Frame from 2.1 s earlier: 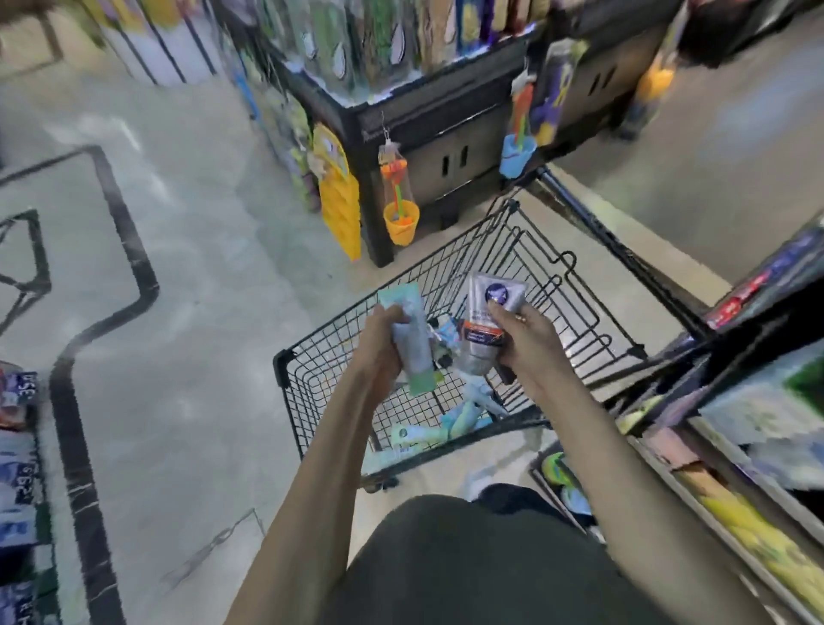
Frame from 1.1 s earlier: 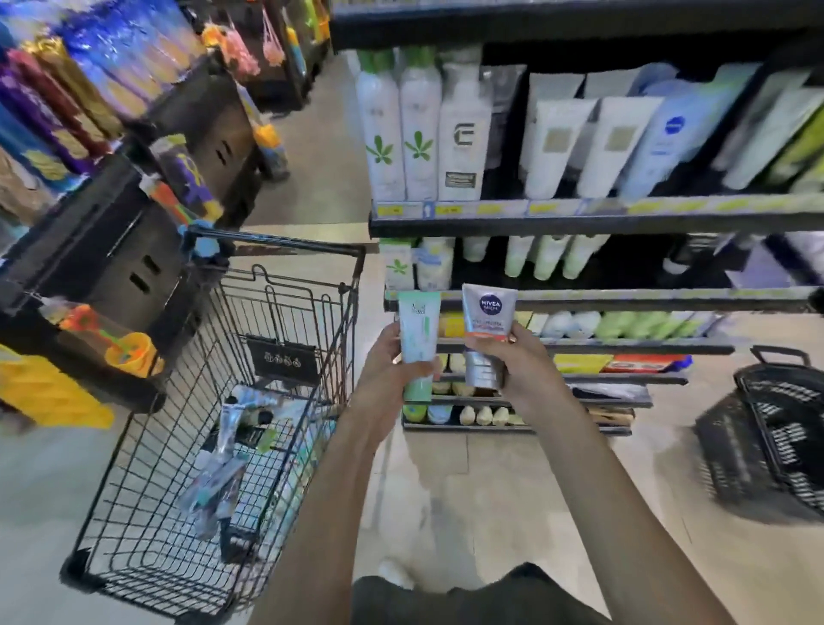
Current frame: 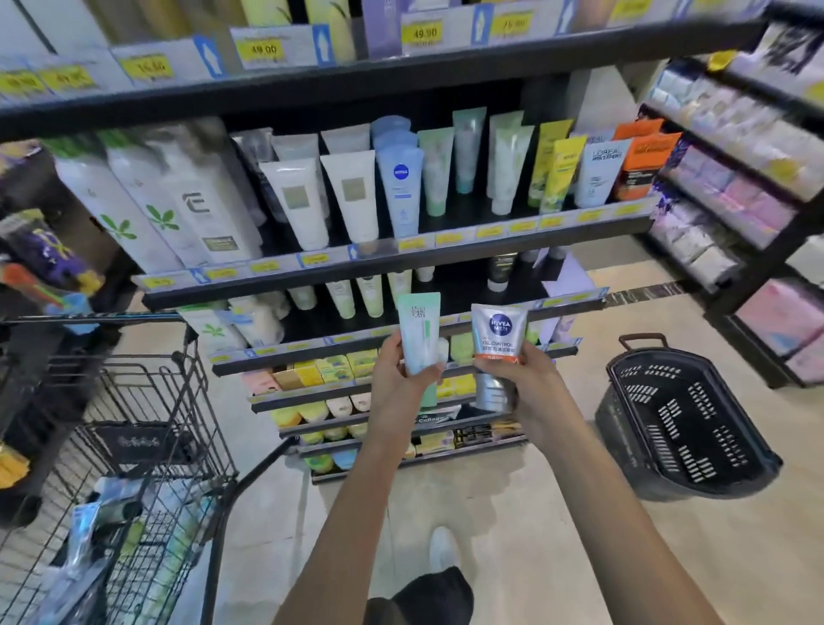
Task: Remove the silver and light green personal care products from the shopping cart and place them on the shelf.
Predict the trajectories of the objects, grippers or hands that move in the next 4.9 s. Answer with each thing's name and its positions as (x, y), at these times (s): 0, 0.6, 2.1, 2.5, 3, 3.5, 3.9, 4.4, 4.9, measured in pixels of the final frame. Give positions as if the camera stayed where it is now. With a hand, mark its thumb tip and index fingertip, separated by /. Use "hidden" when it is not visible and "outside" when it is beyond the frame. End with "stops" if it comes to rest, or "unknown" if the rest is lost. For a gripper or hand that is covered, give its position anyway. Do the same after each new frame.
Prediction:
light green tube: (420, 341) (453, 221) (444, 189) stops
silver Nivea Men tube: (497, 354) (519, 245) (539, 218) (541, 220) (560, 238) (569, 283) (563, 296) (559, 271) (545, 265)
left hand: (446, 365)/(419, 329) (472, 242)/(444, 217) (463, 208)/(429, 197) (463, 209)/(427, 199) (467, 232)/(445, 215) (490, 313)/(473, 297) (494, 325)/(481, 305) stops
right hand: (470, 366)/(482, 345) (497, 257)/(505, 240) (516, 237)/(514, 215) (519, 240)/(515, 219) (536, 258)/(534, 237) (548, 298)/(548, 284) (545, 308)/(552, 296) (542, 282)/(555, 265) (533, 279)/(545, 256)

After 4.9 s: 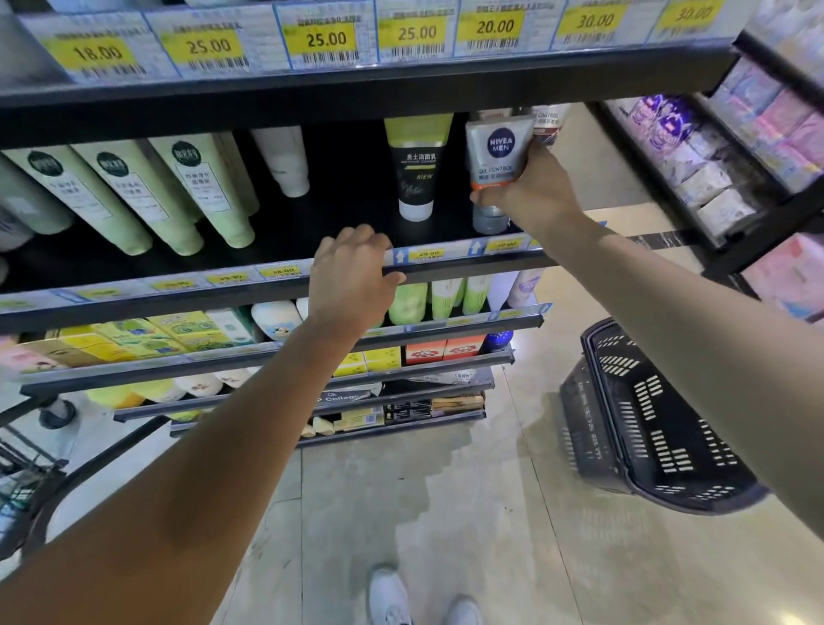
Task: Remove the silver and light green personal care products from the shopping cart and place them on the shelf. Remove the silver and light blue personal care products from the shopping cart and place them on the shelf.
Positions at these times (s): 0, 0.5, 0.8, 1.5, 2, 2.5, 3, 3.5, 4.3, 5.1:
left hand: (401, 268)/(381, 248) (400, 270)/(380, 247) (400, 270)/(380, 246) (393, 271)/(379, 225) (154, 505)/(116, 451) outside unknown
right hand: (473, 197)/(500, 157) (473, 181)/(509, 155) (469, 182)/(503, 157) (490, 205)/(505, 196) (294, 482)/(294, 381) outside outside outside outside outside

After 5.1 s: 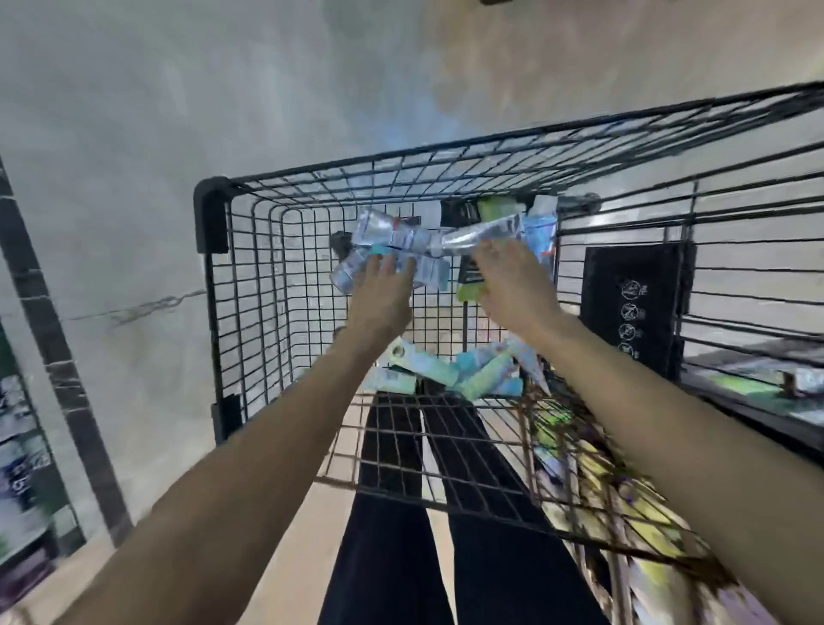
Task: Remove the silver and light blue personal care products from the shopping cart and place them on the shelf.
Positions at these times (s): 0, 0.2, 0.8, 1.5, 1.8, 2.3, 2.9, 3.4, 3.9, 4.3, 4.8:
light blue tube: (422, 271) (422, 271) (420, 270) (457, 308) (562, 471) outside outside outside outside hidden hidden
silver and black men's tube: (476, 236) (476, 236) (471, 256) (648, 338) (807, 613) outside outside outside outside hidden hidden
left hand: (388, 300)/(405, 258) (394, 287)/(405, 248) (400, 283)/(395, 275) (466, 389)/(458, 315) (566, 605)/(531, 432) outside outside outside outside unknown
right hand: (484, 295)/(478, 256) (472, 296)/(469, 237) (490, 267)/(482, 249) (714, 310)/(650, 263) outside outside outside outside outside unknown

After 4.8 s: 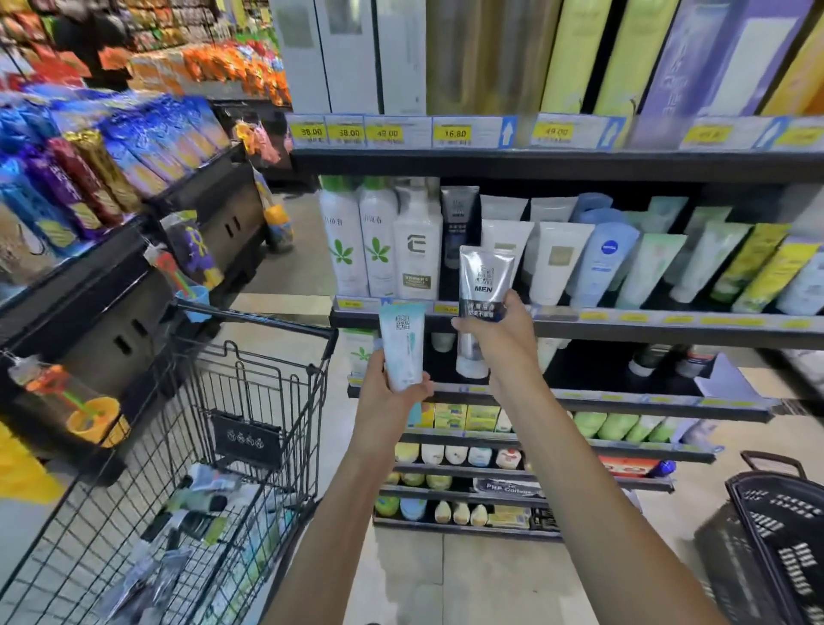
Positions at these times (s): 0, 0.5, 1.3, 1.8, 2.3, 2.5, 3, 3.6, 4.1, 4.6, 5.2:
light blue tube: (404, 354) (381, 338) (376, 332) (376, 335) (378, 337) (379, 339) (387, 343) (386, 346) stops
silver and black men's tube: (482, 308) (462, 261) (456, 245) (458, 246) (457, 252) (458, 255) (459, 257) (456, 246) (458, 243) (460, 238) (459, 235)
left hand: (431, 390)/(408, 354) (407, 366)/(389, 335) (402, 356)/(383, 327) (400, 357)/(381, 331) (402, 360)/(382, 332) (404, 364)/(384, 334) (411, 367)/(394, 340) (409, 372)/(391, 342) stops
right hand: (452, 322)/(476, 295) (442, 276)/(461, 253) (438, 264)/(461, 236) (439, 264)/(462, 236) (443, 272)/(462, 243) (443, 276)/(460, 253) (444, 276)/(466, 263) (443, 264)/(462, 259) (439, 261)/(451, 259) (445, 256)/(466, 254) (446, 263)/(461, 256)

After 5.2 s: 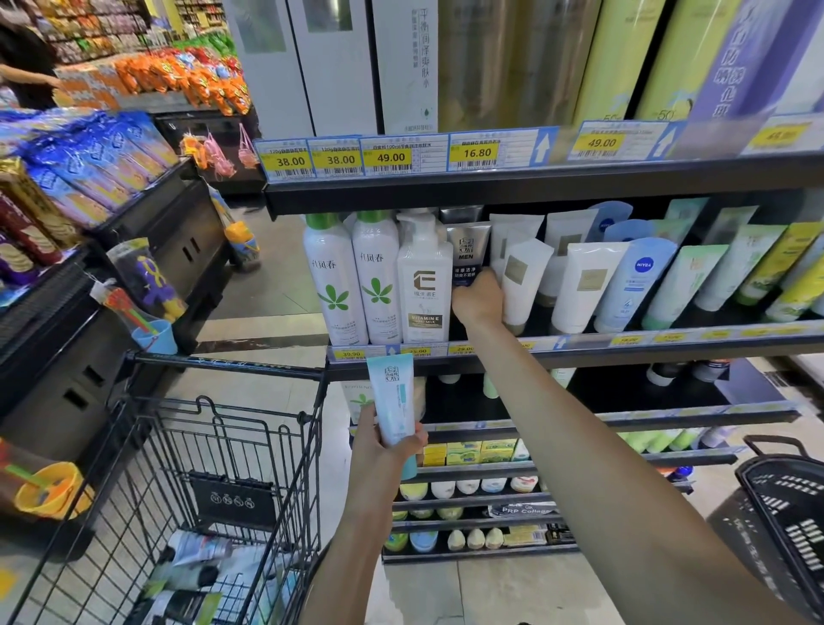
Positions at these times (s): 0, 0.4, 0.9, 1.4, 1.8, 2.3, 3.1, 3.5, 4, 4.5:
light blue tube: (394, 407) (397, 401) (424, 393) (548, 408) (743, 445) outside (784, 282) (785, 260) (750, 270) (729, 260)
left hand: (426, 434)/(398, 400) (430, 429)/(401, 394) (452, 421)/(424, 386) (566, 439)/(542, 398) (748, 471)/(705, 427) outside/(791, 388) (791, 305)/(745, 284) (782, 286)/(746, 269) (743, 296)/(719, 286) (724, 288)/(699, 286)
right hand: (453, 292)/(468, 281) (464, 304)/(468, 295) (498, 369)/(492, 338) (653, 440)/(651, 407) (811, 488)/(797, 458) outside outside outside outside outside

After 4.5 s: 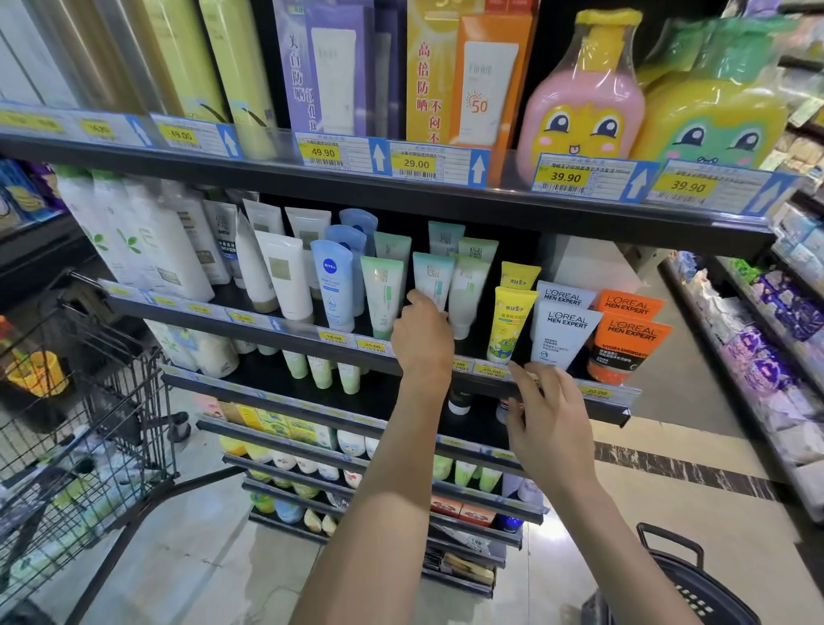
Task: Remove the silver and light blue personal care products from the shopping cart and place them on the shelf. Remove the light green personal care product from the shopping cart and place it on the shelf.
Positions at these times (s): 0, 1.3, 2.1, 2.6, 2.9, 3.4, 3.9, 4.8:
light blue tube: (433, 283) (434, 266) (431, 275) (431, 275) hidden hidden hidden hidden
left hand: (440, 313)/(418, 305) (436, 295)/(422, 298) (447, 339)/(428, 324) (268, 455)/(261, 427) (30, 545)/(30, 520) outside outside outside
right hand: (523, 400)/(521, 364) (524, 405)/(522, 367) (506, 399)/(518, 370) (343, 446)/(350, 412) (123, 503)/(148, 466) outside outside (45, 477)/(48, 478)

